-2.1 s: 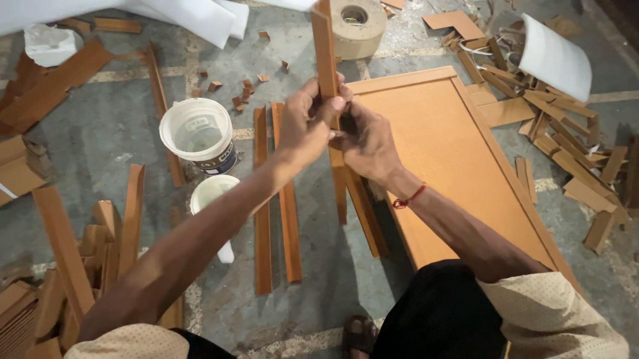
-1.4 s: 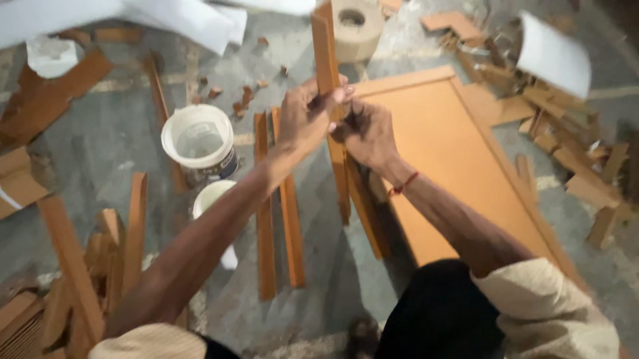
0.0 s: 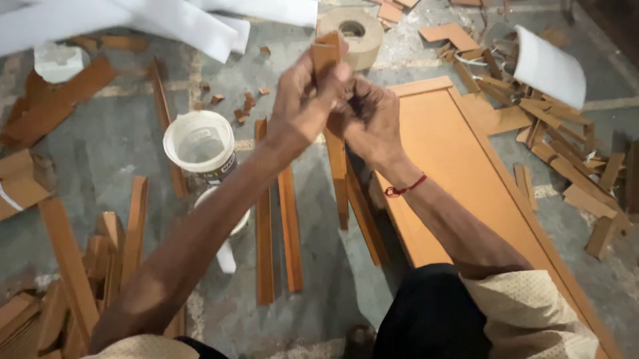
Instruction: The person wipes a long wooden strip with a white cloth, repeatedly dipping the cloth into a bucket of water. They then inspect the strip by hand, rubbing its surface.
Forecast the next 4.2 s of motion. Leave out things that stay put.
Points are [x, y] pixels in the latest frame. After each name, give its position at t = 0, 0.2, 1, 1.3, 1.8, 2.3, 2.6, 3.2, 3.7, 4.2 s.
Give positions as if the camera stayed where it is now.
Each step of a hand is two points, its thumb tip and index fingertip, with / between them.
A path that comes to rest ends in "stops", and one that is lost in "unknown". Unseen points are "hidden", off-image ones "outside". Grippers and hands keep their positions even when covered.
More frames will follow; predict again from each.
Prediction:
long brown L-shaped wooden strip: [334, 132] [332, 133] [325, 136] [327, 135] [318, 131] [326, 118] [325, 117] [320, 117] [318, 116] [313, 120]
left hand: [340, 64]/[345, 50] [330, 47]/[345, 39] [331, 47]/[349, 52] [335, 52]/[354, 56] [319, 63]/[333, 48] [335, 123]/[343, 111] [331, 115]/[341, 111] [326, 101]/[340, 108] [321, 98]/[337, 104] [326, 132]/[334, 123]
right hand: [328, 103]/[329, 99] [321, 107]/[327, 107] [323, 88]/[317, 91] [334, 93]/[325, 94] [315, 140]/[315, 128] [326, 139]/[320, 126] [333, 135]/[326, 132] [325, 136]/[325, 136] [323, 149]/[334, 151] [318, 151]/[318, 143]

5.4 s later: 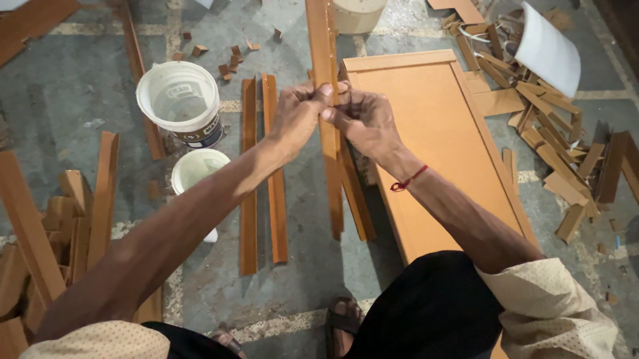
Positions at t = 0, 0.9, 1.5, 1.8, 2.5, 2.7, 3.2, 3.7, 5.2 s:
long brown L-shaped wooden strip: [326, 100] [311, 100] [315, 105] [306, 104] [323, 97] [319, 84] [310, 87] stops
left hand: [332, 86]/[344, 87] [304, 58]/[320, 68] [299, 46]/[318, 55] [285, 35]/[306, 45] [332, 93]/[345, 95] [325, 83]/[339, 92] [313, 73]/[328, 82] [309, 67]/[323, 80] [336, 107]/[352, 107]
right hand: [325, 109]/[324, 106] [315, 128]/[316, 122] [312, 128]/[327, 136] [312, 144]/[322, 139] [326, 131]/[335, 136] [322, 129]/[328, 126] [316, 138]/[330, 139] [317, 143]/[329, 140] [331, 130]/[325, 113]

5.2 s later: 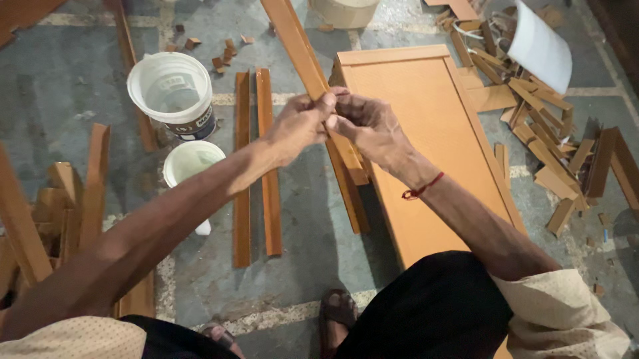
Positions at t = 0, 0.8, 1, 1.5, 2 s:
long brown L-shaped wooden strip: [310, 75] [313, 71] [309, 71] [309, 69] [298, 71]
left hand: [334, 96]/[350, 97] [340, 103]/[350, 94] [327, 90]/[339, 87] [329, 84]/[342, 89] [310, 74]/[323, 78]
right hand: [328, 120]/[323, 103] [334, 115]/[329, 107] [329, 127]/[326, 121] [332, 127]/[344, 135] [326, 146]/[325, 141]

